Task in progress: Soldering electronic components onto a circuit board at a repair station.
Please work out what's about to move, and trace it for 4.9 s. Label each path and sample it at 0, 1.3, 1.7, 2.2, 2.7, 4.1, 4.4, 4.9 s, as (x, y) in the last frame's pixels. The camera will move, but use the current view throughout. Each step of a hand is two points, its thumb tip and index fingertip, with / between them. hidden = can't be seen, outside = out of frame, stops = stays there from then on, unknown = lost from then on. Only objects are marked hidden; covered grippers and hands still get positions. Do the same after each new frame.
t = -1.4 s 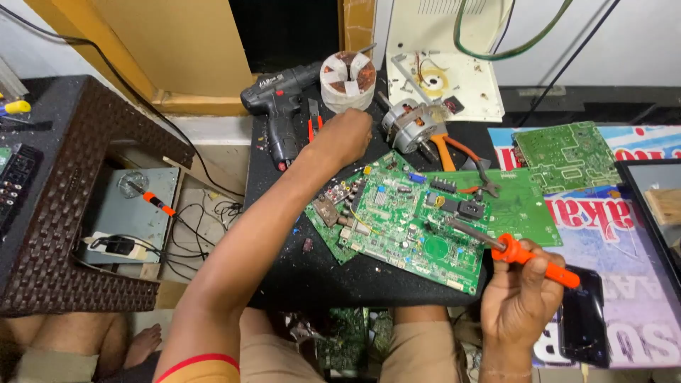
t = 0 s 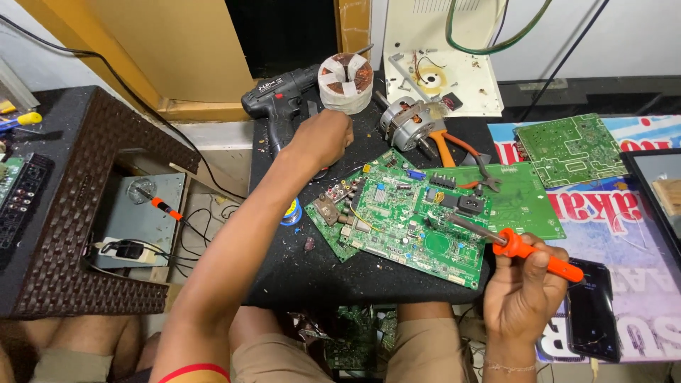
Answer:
green circuit board with ports and components: (418, 224) (418, 224) (419, 230) (418, 236) (424, 225) (387, 230) stops
small black capacitor: hidden hidden hidden hidden hidden (360, 207) (354, 204) (356, 248)
left hand: (332, 141)/(339, 148) (360, 215)/(345, 205) (357, 221)/(348, 204) (357, 242)/(338, 213) (380, 226)/(350, 185) (360, 217)/(358, 197) (354, 210)/(353, 200) (355, 259)/(362, 234)

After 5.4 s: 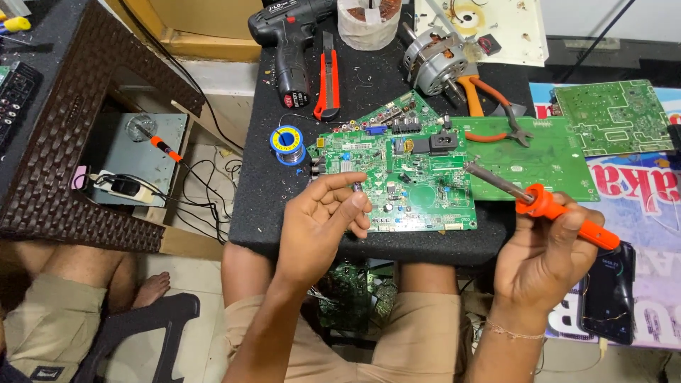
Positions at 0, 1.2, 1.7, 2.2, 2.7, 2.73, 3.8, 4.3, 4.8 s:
orange-handled soldering iron with thick tip: (541, 203) (543, 204) (540, 203) (522, 201) (519, 206) (521, 208) (509, 218) (495, 226) (494, 224)
small black capacitor: (359, 188) (356, 206) (358, 202) (343, 179) (344, 175) (345, 178) (327, 167) stops
left hand: (362, 197)/(366, 179) (351, 205)/(355, 208) (353, 205)/(353, 203) (354, 181)/(355, 177) (354, 177)/(356, 167) (352, 176)/(355, 166) (337, 168)/(342, 165) (338, 169)/(342, 165) (342, 170)/(343, 166)
right hand: (576, 217)/(570, 222) (575, 218)/(572, 222) (574, 215)/(571, 219) (550, 211)/(559, 215) (544, 217)/(566, 209) (548, 216)/(570, 207) (539, 234)/(578, 225) (523, 234)/(564, 220) (517, 230)/(561, 214)

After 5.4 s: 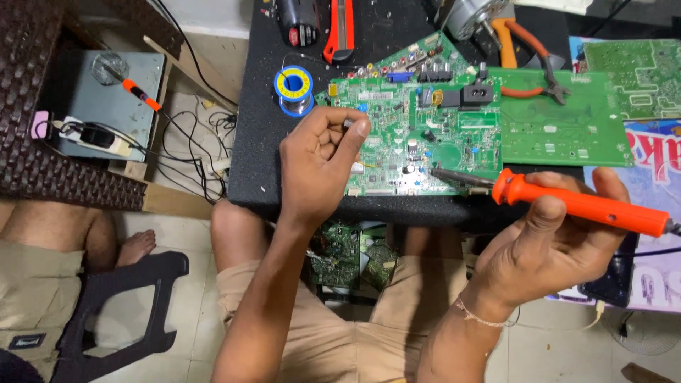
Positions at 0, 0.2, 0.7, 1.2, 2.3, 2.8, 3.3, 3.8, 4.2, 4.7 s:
orange-handled soldering iron with thick tip: (526, 190) (522, 193) (516, 193) (513, 185) (510, 156) (503, 148) (505, 152) (501, 169) (496, 172) (493, 175)
right hand: (556, 198)/(603, 176) (552, 202)/(598, 175) (548, 201)/(597, 161) (548, 192)/(586, 153) (537, 139)/(561, 120) (528, 122)/(553, 113) (538, 123)/(559, 125) (522, 152)/(547, 152) (515, 150)/(544, 161) (509, 161)/(541, 163)

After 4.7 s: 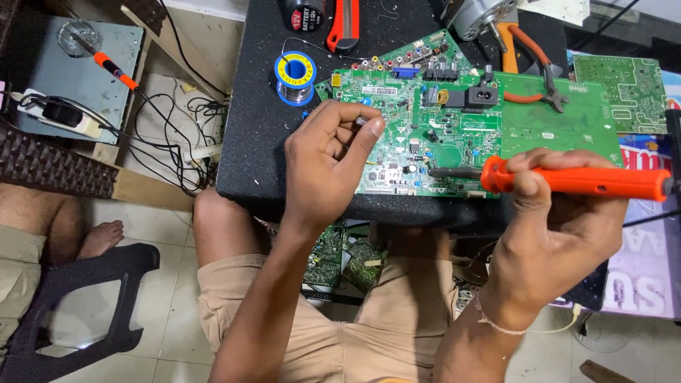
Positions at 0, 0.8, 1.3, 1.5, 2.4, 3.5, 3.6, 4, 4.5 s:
orange-handled soldering iron with thick tip: (509, 176) (488, 163) (510, 153) (512, 149) (512, 169) (542, 175) (536, 175) (525, 178) (521, 180)
right hand: (529, 162)/(557, 166) (482, 152)/(490, 150) (532, 131)/(550, 131) (537, 121)/(550, 125) (539, 161)/(558, 156) (581, 166)/(587, 164) (572, 167)/(581, 162) (559, 176)/(572, 167) (549, 182)/(567, 178)

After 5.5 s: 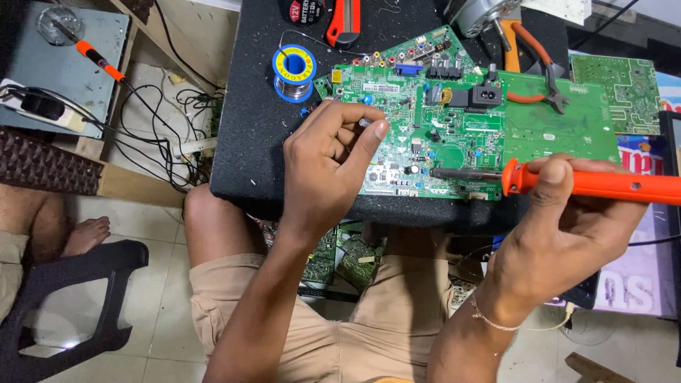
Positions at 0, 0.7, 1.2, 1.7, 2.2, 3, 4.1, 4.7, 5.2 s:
orange-handled soldering iron with thick tip: (529, 179) (538, 191) (533, 195) (527, 178) (520, 183) (527, 175) (521, 183) (521, 180) (517, 186)
right hand: (563, 157)/(586, 169) (573, 188)/(594, 190) (566, 190)/(583, 193) (555, 157)/(574, 169) (541, 169)/(568, 176) (560, 155)/(576, 163) (548, 173)/(571, 175) (549, 168)/(568, 172) (539, 179)/(563, 182)

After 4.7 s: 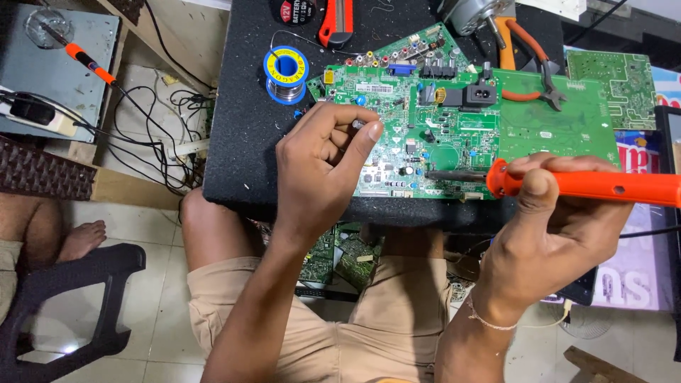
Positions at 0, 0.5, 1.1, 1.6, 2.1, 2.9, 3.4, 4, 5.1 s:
orange-handled soldering iron with thick tip: (515, 180) (511, 186) (515, 184) (516, 183) (519, 183) (511, 193) (509, 193) (503, 194) (502, 197)
right hand: (542, 168)/(562, 171) (532, 179)/(557, 181) (544, 172)/(566, 179) (547, 169)/(569, 174) (550, 165)/(572, 175) (535, 182)/(556, 190) (536, 181)/(553, 191) (529, 184)/(548, 194) (526, 188)/(550, 200)

